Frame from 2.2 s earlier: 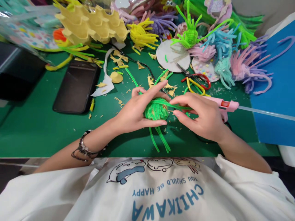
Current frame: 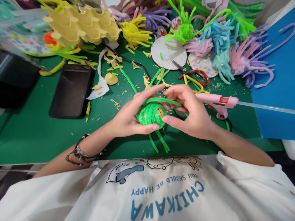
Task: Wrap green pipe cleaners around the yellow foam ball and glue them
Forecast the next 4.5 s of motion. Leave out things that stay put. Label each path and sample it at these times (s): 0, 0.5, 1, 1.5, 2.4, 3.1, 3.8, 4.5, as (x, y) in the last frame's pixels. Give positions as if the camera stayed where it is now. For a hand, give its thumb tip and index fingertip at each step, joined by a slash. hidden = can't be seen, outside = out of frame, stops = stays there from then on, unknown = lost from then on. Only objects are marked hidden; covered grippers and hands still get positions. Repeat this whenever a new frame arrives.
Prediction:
yellow foam ball wrapped in green pipe cleaners: (152, 115) (150, 115) (150, 115) (152, 115) (153, 111) (155, 109) (157, 107) (153, 111)
left hand: (160, 133)/(168, 86) (162, 128)/(168, 85) (163, 129)/(170, 84) (162, 130)/(168, 78) (165, 125)/(165, 87) (163, 119)/(166, 85) (166, 123)/(163, 82) (162, 121)/(167, 93)
right hand: (159, 119)/(161, 99) (157, 118)/(158, 97) (158, 115)/(157, 97) (155, 132)/(154, 94) (161, 111)/(149, 99) (166, 117)/(160, 105) (156, 116)/(154, 93) (160, 115)/(166, 113)

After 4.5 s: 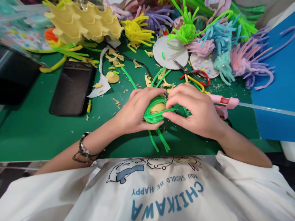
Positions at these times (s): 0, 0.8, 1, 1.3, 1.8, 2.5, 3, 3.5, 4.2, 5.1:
yellow foam ball wrapped in green pipe cleaners: (155, 110) (157, 118) (155, 119) (154, 119) (157, 127) (149, 118) (150, 116) (151, 114) stops
pink hot glue gun: (220, 103) (220, 103) (220, 103) (220, 103) (220, 103) (220, 103) (220, 103) (244, 98) (206, 103) (212, 101)
left hand: (164, 120)/(169, 92) (166, 132)/(172, 110) (161, 135)/(172, 108) (148, 115)/(166, 102) (153, 123)/(171, 105) (141, 105)/(160, 111) (141, 110)/(150, 104) unknown
right hand: (162, 114)/(168, 112) (164, 114)/(175, 119) (164, 114)/(172, 119) (164, 114)/(170, 119) (158, 109)/(167, 110) (214, 120)/(216, 123) (223, 117)/(237, 114) (220, 112)/(220, 118) (197, 116)/(207, 120) (206, 113)/(214, 118)

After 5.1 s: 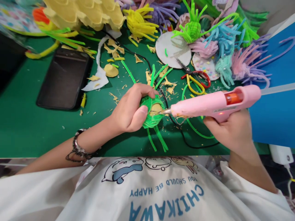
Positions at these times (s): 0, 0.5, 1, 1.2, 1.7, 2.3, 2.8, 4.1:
yellow foam ball wrapped in green pipe cleaners: (153, 111) (153, 113) (151, 110) (153, 112) (157, 117) (160, 120) (160, 119) (158, 114)
pink hot glue gun: (218, 104) (219, 105) (236, 101) (232, 102) (224, 104) stops
left hand: (145, 110)/(154, 98) (141, 111)/(152, 97) (140, 106)/(150, 94) (144, 106)/(154, 95) (152, 111)/(162, 97) (158, 123)/(169, 107) (161, 122)/(171, 106) (155, 113)/(163, 95)
right hand: (207, 115)/(216, 121) (208, 117)/(216, 122) (213, 109)/(221, 117) (219, 109)/(219, 114) (214, 118)/(213, 111) (165, 129)/(175, 99) (163, 124)/(176, 99) (190, 125)/(186, 133)

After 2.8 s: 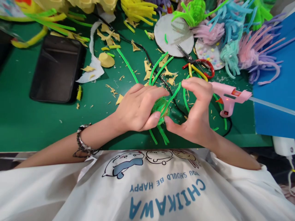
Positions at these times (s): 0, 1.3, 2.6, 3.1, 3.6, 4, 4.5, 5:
yellow foam ball wrapped in green pipe cleaners: (160, 110) (158, 105) (159, 105) (159, 104) (160, 104) (161, 106) stops
left hand: (161, 113)/(172, 97) (155, 104)/(163, 84) (156, 102)/(165, 84) (157, 103)/(167, 84) (157, 102)/(168, 82) (159, 110)/(169, 86) stops
right hand: (163, 116)/(178, 87) (192, 116)/(187, 125) (180, 100)/(173, 100) (176, 103)/(174, 108) (176, 105)/(177, 106) (174, 108)/(178, 104) (173, 109)/(178, 104) (171, 109)/(175, 104)

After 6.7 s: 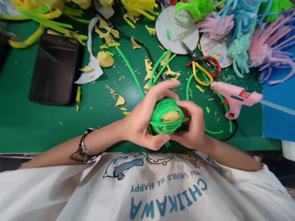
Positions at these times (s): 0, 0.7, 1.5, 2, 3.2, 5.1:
left hand: (169, 138)/(187, 84) (171, 146)/(189, 82) (168, 139)/(180, 101) (174, 138)/(180, 85) (164, 139)/(183, 93) (171, 141)/(184, 89)
right hand: (160, 136)/(174, 104) (160, 136)/(174, 105) (180, 113)/(182, 105) (162, 143)/(170, 90) (158, 141)/(177, 101) (160, 134)/(176, 104)

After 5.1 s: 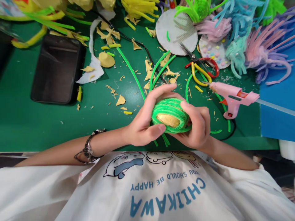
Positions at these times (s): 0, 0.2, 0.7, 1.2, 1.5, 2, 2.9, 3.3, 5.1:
yellow foam ball wrapped in green pipe cleaners: (170, 115) (170, 117) (169, 115) (169, 117) (169, 118) (170, 112) (160, 89) (162, 89) (169, 63)
left hand: (171, 138)/(183, 88) (171, 137)/(183, 89) (166, 143)/(179, 93) (168, 146)/(179, 96) (171, 145)/(181, 96) (168, 148)/(180, 95) (163, 100)/(165, 65) (152, 95)/(160, 43) (159, 52)/(165, 41)
right hand: (160, 133)/(176, 102) (164, 133)/(184, 106) (162, 132)/(179, 103) (165, 132)/(182, 106) (169, 129)/(181, 107) (165, 128)/(189, 100) (185, 92)/(179, 93) (191, 84)/(184, 94) (217, 82)/(205, 68)

